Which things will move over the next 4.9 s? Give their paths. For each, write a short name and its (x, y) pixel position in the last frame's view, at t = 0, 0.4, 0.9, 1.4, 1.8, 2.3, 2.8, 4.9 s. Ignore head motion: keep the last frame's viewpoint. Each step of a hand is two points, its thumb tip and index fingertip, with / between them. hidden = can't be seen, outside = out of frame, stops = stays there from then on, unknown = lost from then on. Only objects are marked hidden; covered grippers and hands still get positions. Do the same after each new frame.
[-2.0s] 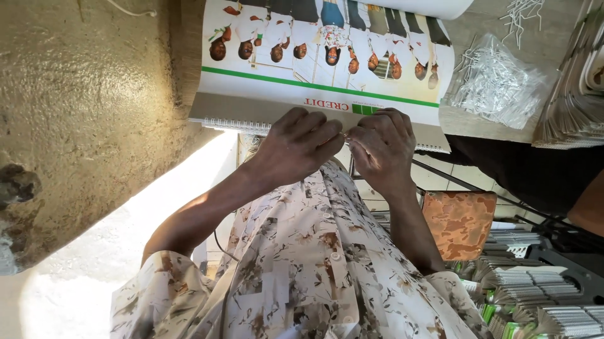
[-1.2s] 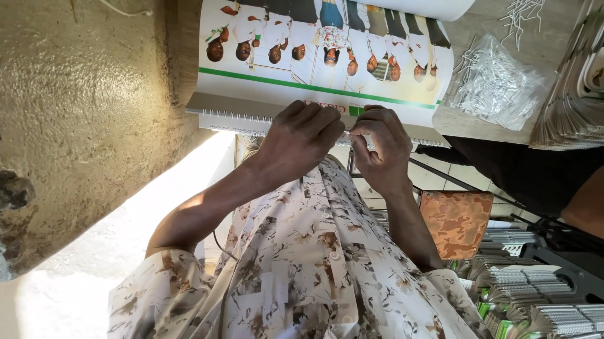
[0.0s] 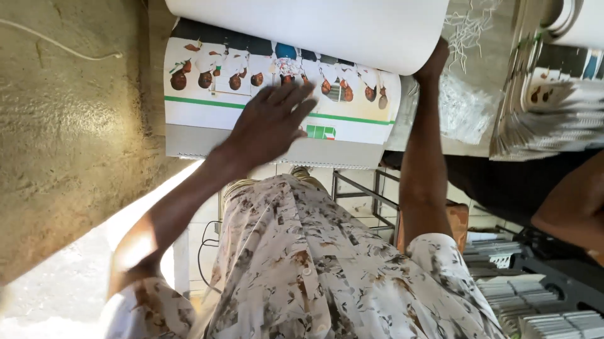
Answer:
spiral-bound wall calendar: (316, 24) (308, 25) (282, 30) stops
spiral-bound wall calendar: (281, 102) (281, 102) (281, 102) (281, 96) (279, 95) (275, 96) (276, 96) (280, 88)
white wire hanger hook: hidden hidden hidden (313, 152) (304, 157) (311, 158) (290, 156) (292, 144)
right hand: (413, 36)/(424, 29) (407, 43)/(409, 36) (442, 73)/(439, 78) (330, 151)/(326, 152) (320, 158)/(319, 159) (327, 161)/(325, 161) (307, 160)/(303, 163) (329, 138)/(338, 144)

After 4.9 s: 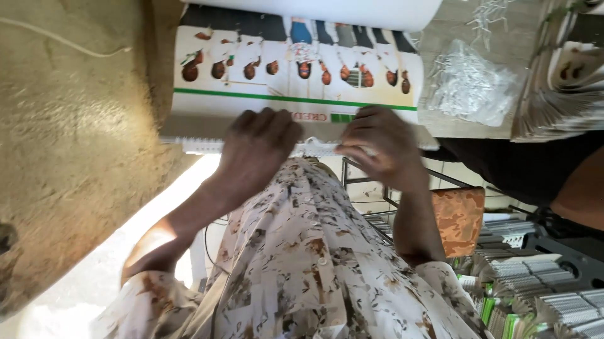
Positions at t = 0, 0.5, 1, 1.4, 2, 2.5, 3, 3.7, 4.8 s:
spiral-bound wall calendar: (300, 83) (310, 21) stops
spiral-bound wall calendar: hidden (298, 91) (298, 91) (298, 89) (295, 93) (289, 96) (289, 95) (286, 96) (275, 103)
white wire hanger hook: hidden hidden hidden (329, 140) (321, 151) (304, 153) (299, 148) hidden hidden
left hand: (296, 129)/(291, 136) (330, 69)/(338, 72) (273, 155)/(283, 143) (275, 144)/(280, 145) (282, 143)/(280, 157) (264, 135)/(265, 149) (270, 131)/(270, 146) (309, 135)/(310, 146) (329, 148)/(323, 141)
right hand: (351, 133)/(360, 139) (423, 35)/(424, 47) (456, 58)/(453, 59) (346, 137)/(343, 138) (337, 154)/(335, 155) (321, 155)/(318, 159) (309, 154)/(316, 145) (326, 141)/(323, 143) (321, 140)/(326, 148)

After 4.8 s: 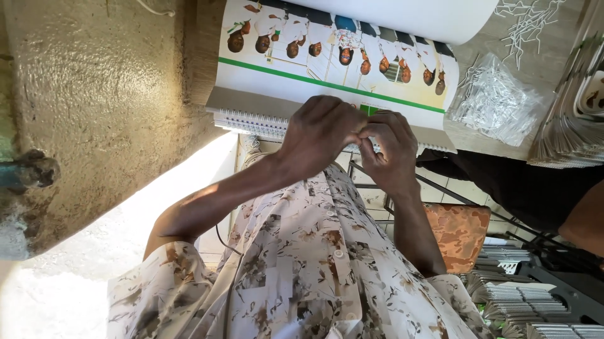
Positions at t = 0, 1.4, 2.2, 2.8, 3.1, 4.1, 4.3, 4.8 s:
spiral-bound wall calendar: (335, 78) (408, 26) stops
white wire hanger hook: hidden hidden (370, 136) (339, 133) (326, 129) hidden hidden (350, 131)
left hand: (368, 136)/(363, 128) (306, 135)/(311, 134) (319, 123)/(316, 127) (314, 119)/(309, 134) (306, 117)/(303, 133) (341, 114)/(341, 130) (334, 113)/(339, 125) (337, 116)/(336, 123)
right hand: (358, 130)/(362, 137) (501, 54)/(495, 55) (385, 144)/(383, 147) (353, 138)/(351, 140) (337, 138)/(336, 137) (357, 126)/(359, 124) (352, 126)/(358, 125) (356, 128)/(355, 127)

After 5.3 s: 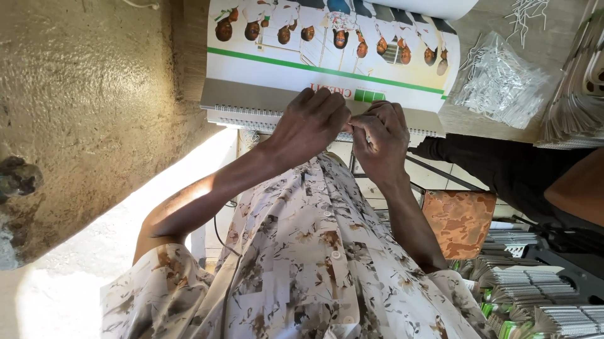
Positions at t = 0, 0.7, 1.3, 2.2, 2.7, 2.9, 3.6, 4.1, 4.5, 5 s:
spiral-bound wall calendar: (328, 64) (337, 60) outside outside stops
white wire hanger hook: hidden hidden hidden (409, 100) (360, 132) (358, 131) (357, 128) (358, 126) (335, 132) (326, 121)
left hand: (343, 110)/(338, 116) (362, 125)/(359, 115) (352, 32)/outside (311, 119)/(316, 119) (318, 118)/(316, 128) (315, 118)/(315, 128) (316, 116)/(318, 124) (316, 117)/(317, 125) (297, 108)/(297, 120) (299, 104)/(297, 122)
right hand: (355, 115)/(352, 121) (358, 116)/(358, 108) (456, 35)/(455, 39) (424, 98)/(419, 101) (378, 133)/(374, 133) (377, 132)/(373, 134) (375, 132)/(371, 134) (373, 130)/(367, 132) (351, 134)/(347, 137) (340, 127)/(345, 123)

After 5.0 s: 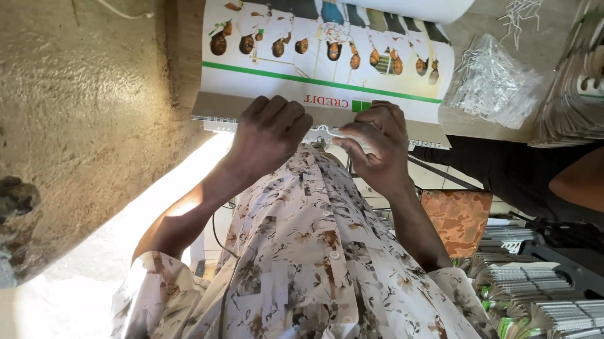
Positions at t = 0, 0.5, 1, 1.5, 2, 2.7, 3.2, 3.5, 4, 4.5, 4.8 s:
spiral-bound wall calendar: (324, 72) (326, 72) (326, 72) (328, 72) (326, 72) (329, 72) (336, 66) (343, 55) outside stops
white wire hanger hook: (323, 128) hidden hidden hidden hidden hidden (348, 130) hidden hidden hidden hidden
white wire hanger hook: hidden hidden hidden hidden hidden hidden hidden hidden hidden (359, 115) (357, 135)
left hand: (296, 111)/(294, 130) (339, 124)/(340, 136) (328, 115)/(331, 131) (326, 118)/(334, 133) (325, 121)/(333, 134) (339, 119)/(332, 131) (323, 116)/(321, 129) (336, 72)/(341, 77) (321, 119)/(335, 83) (318, 128)/(320, 123) (313, 125)/(310, 136)
right hand: (337, 133)/(342, 130) (352, 126)/(352, 128) (352, 126)/(353, 130) (354, 127)/(351, 126) (349, 127)/(348, 130) (347, 122)/(347, 133) (372, 127)/(376, 128) (527, 25)/(516, 35) outside (377, 118)/(377, 118) (378, 136)/(378, 137)

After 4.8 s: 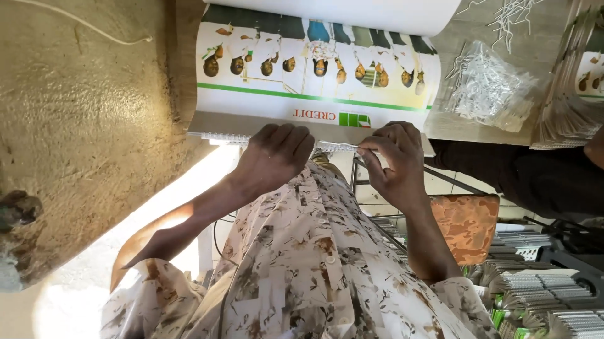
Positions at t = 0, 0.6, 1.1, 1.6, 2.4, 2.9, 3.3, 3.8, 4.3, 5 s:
spiral-bound wall calendar: (314, 83) (309, 88) (307, 89) (309, 91) (310, 88) (311, 89) (312, 88) (372, 5) (333, 12) (333, 12)
white wire hanger hook: (342, 146) (320, 145) (311, 146) (314, 150) (330, 148) (330, 146) hidden hidden hidden hidden
left hand: (299, 138)/(297, 148) (295, 137)/(294, 147) (276, 130)/(275, 143) (282, 133)/(280, 146) (317, 135)/(319, 148) (312, 132)/(315, 145) (338, 147)/(329, 136) outside/(295, 13) (339, 133)/(336, 132) (291, 138)/(295, 135)
right hand: (361, 146)/(361, 147) (336, 148)/(333, 151) (332, 148)/(329, 153) (328, 151)/(325, 155) (333, 141)/(335, 144) (334, 140)/(335, 144) (332, 141)/(337, 140) (504, 14)/(494, 1) (462, 13)/(472, 26) (395, 109)/(391, 108)

